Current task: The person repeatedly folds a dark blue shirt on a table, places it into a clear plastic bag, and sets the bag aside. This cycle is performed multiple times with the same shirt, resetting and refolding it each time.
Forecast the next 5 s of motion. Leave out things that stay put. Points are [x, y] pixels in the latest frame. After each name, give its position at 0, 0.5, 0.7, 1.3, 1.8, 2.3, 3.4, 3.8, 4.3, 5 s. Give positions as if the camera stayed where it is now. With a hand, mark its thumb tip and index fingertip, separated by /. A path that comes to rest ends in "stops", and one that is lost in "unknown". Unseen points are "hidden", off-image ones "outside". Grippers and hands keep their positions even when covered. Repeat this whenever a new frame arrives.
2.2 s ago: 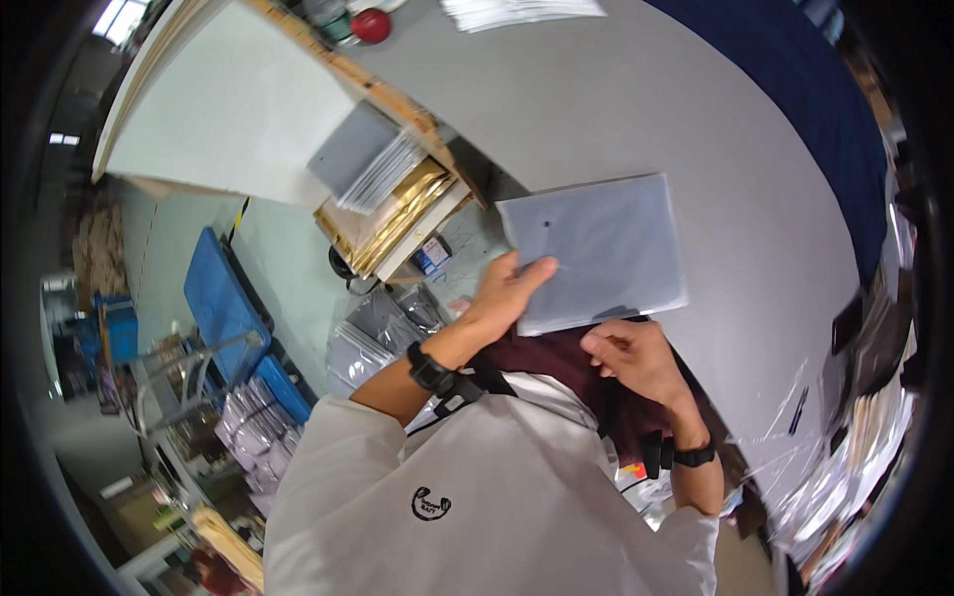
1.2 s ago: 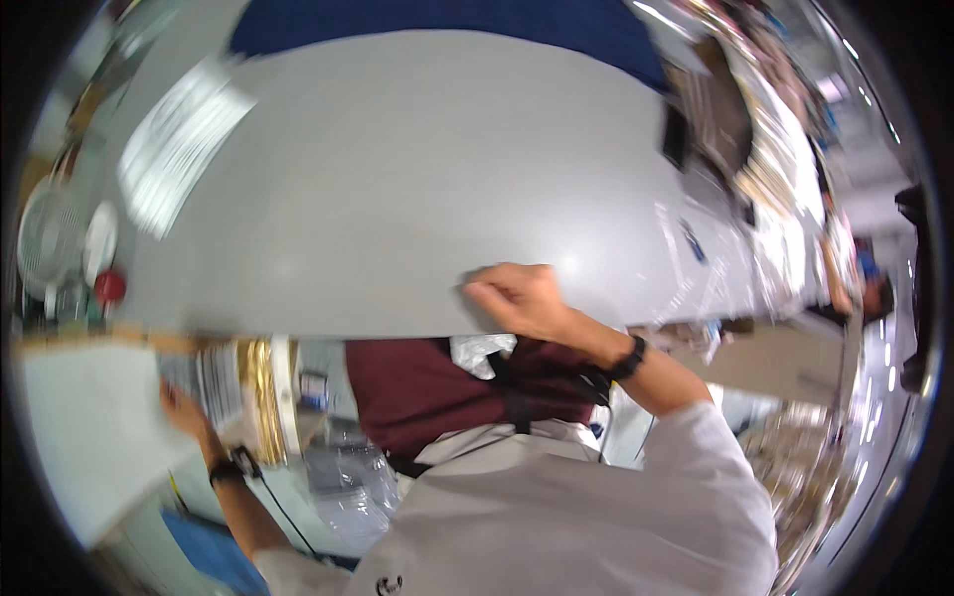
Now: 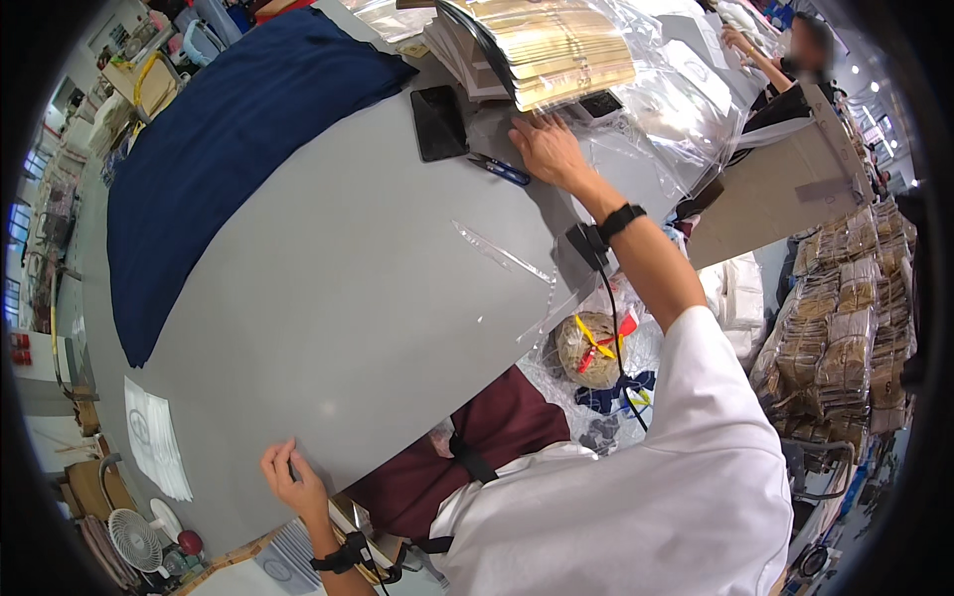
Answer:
clear plastic strips: [525, 268] [545, 273] [557, 276] [683, 293] hidden hidden hidden hidden hidden hidden
navy blue cloth: [224, 134] [224, 134] [224, 134] [224, 134] [224, 134] [211, 181] [211, 180] [242, 190] [218, 200] [210, 340]
left hand: [292, 454]/[290, 443] [290, 455]/[288, 446] [291, 457]/[288, 447] [295, 452]/[293, 443] [220, 371]/[221, 365] [153, 358]/[153, 360] [131, 457]/[136, 456] [199, 353]/[182, 338] [198, 267]/[195, 234] unknown
right hand: [513, 135]/[516, 118] [579, 190]/[582, 164] [681, 234]/[692, 221] [713, 276]/[713, 257] [537, 168]/[522, 159] [282, 258]/[275, 259] [305, 126]/[288, 117] [423, 65]/[380, 49] [456, 88]/[438, 93] [332, 346]/[343, 332]

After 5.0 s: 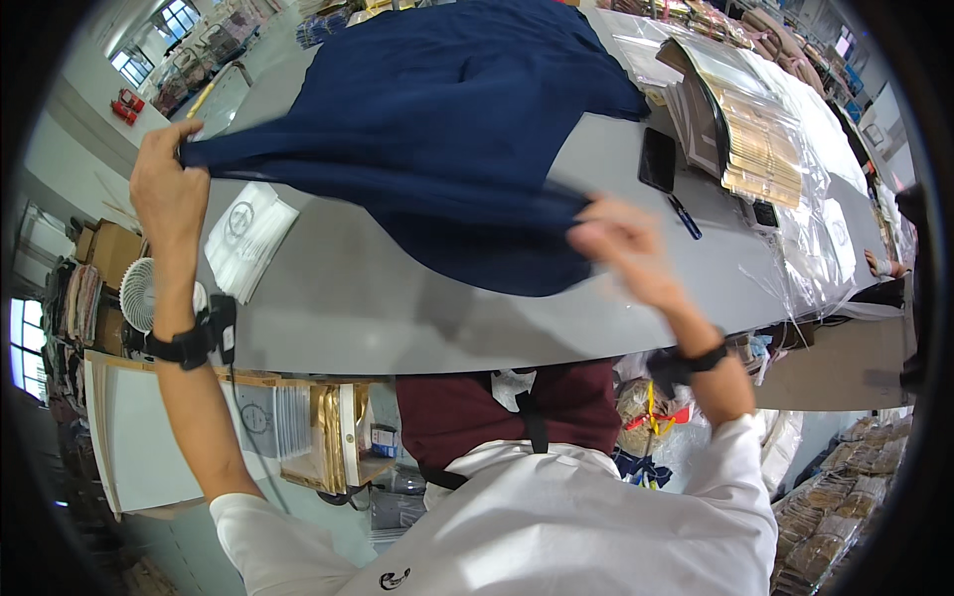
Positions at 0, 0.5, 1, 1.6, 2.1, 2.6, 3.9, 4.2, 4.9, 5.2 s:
navy blue cloth: [440, 179] [472, 190] [419, 42] [457, 245] [454, 220] [451, 222] [452, 260] [466, 256] [447, 248] [446, 261]
left hand: [176, 152]/[193, 108] [224, 22]/outside unknown
right hand: [575, 235]/[578, 236] outside unknown

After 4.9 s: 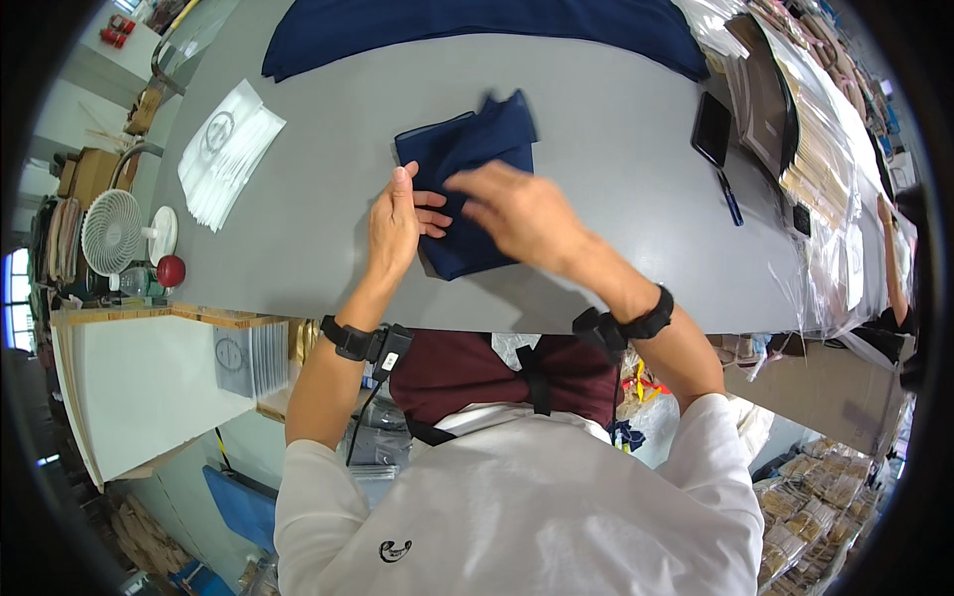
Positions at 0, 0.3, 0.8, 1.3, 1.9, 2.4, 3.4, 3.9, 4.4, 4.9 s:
navy blue cloth: [467, 179] [462, 193] [491, 216] [580, 205] [580, 205] [576, 203] [528, 244] [500, 248] [512, 246] [496, 247]
frosted plastic zip bag: [228, 145] [228, 145] [228, 145] [228, 144] [371, 195] [396, 203] [429, 231] [465, 223] [503, 244] [490, 248]
left hand: [408, 170]/[415, 169] [435, 208]/[402, 162] [285, 184]/[282, 166] [245, 196]/[247, 179] [377, 257]/[377, 243] [429, 273]/[442, 230] [463, 188]/[460, 168] [417, 258]/[398, 272] [477, 312]/[474, 331] [491, 332]/[484, 355]
right hand: [480, 207]/[468, 181] [492, 183]/[482, 173] [467, 223]/[442, 188] [549, 192]/[540, 159] [395, 257]/[393, 246] [542, 189]/[535, 150] [476, 268]/[463, 219] [444, 271]/[445, 218] [486, 260]/[503, 198] [470, 301]/[469, 244]

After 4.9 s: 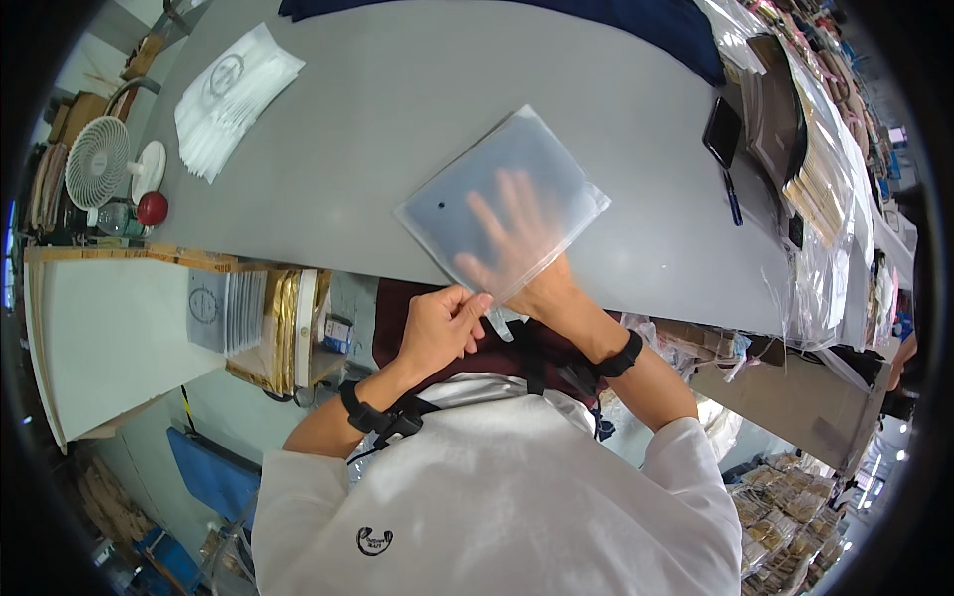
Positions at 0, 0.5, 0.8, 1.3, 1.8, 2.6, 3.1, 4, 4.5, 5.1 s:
navy blue cloth: [504, 209] [483, 208] [463, 209] [455, 206] [451, 204] [434, 212] [422, 230] [442, 233] [443, 226] [442, 242]
frosted plastic zip bag: [504, 206] [486, 208] [468, 209] [459, 205] [453, 204] [436, 212] [422, 230] [442, 233] [443, 226] [442, 242]
left hand: [491, 295]/[479, 320] [487, 226]/[483, 184] [484, 217]/[476, 158] [479, 187]/[481, 157] [514, 135]/[510, 134] [490, 214]/[486, 157] [468, 137]/[465, 121] [487, 147]/[475, 130] [506, 274]/[501, 253] [475, 145]/[467, 146]
right hand: [471, 261]/[478, 201] [487, 231]/[491, 174] [488, 234]/[492, 179] [537, 165]/[536, 161] [517, 169]/[521, 187] [500, 171]/[507, 181] [479, 154]/[479, 173] [487, 160]/[491, 172] [484, 131]/[493, 147] [483, 139]/[488, 161]

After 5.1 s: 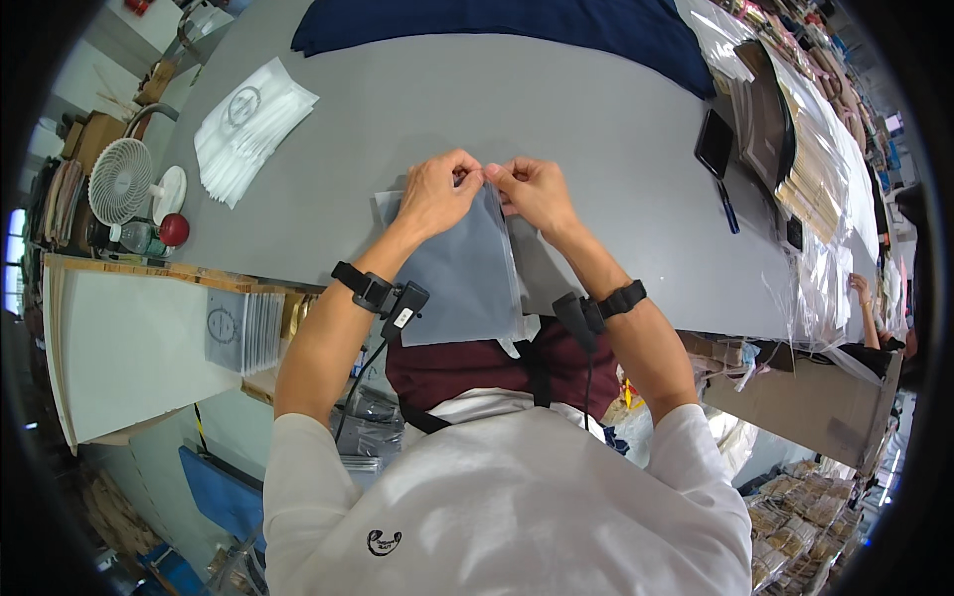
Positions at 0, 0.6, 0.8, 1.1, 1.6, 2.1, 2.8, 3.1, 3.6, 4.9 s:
navy blue cloth: [452, 264] [419, 241] [411, 272] [315, 367] [231, 321] [218, 328] stops
frosted plastic zip bag: [452, 264] [420, 241] [411, 272] [315, 367] [231, 321] [218, 328] stops
navy blue cloth: [510, 18] [510, 18] [510, 18] [510, 18] [510, 18] [510, 18] outside outside outside [579, 64]
left hand: [479, 173]/[472, 174] [479, 352]/[478, 350] [416, 334]/[429, 324] [306, 392]/[307, 391] [228, 359]/[233, 366] [236, 272]/[228, 262] [312, 53]/[305, 61] [238, 55]/[245, 55] [213, 139]/[205, 137] [159, 11]/outside
right hand: [486, 167]/[492, 187] [498, 276]/[503, 294] [464, 345]/[472, 348] [488, 273]/[497, 277] [502, 262]/[511, 264] [493, 256]/[501, 257] [521, 103]/[529, 111] [475, 43]/[478, 12] [715, 118]/[704, 80] [648, 196]/[649, 221]

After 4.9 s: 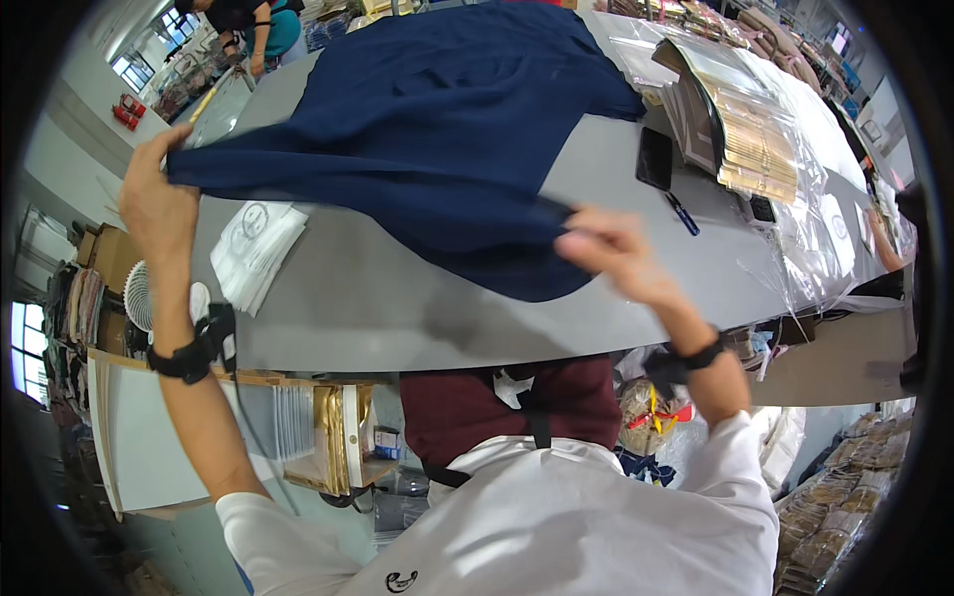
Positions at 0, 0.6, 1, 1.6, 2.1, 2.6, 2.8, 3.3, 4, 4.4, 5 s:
navy blue cloth: [432, 176] [454, 183] [414, 31] [467, 259] [465, 230] [482, 295] [478, 272] [476, 254] [480, 243] [473, 249] [453, 250]
left hand: [169, 169]/[183, 113] [203, 7]/outside unknown
right hand: [560, 239]/[573, 258] outside [872, 92]/[855, 63] [575, 246]/[571, 235] [566, 221]/[566, 191] [639, 326]/[608, 307] [590, 220]/[579, 207] [583, 251]/[611, 242] [496, 239]/[481, 215] [500, 235]/[489, 229] [464, 238]/[474, 238]

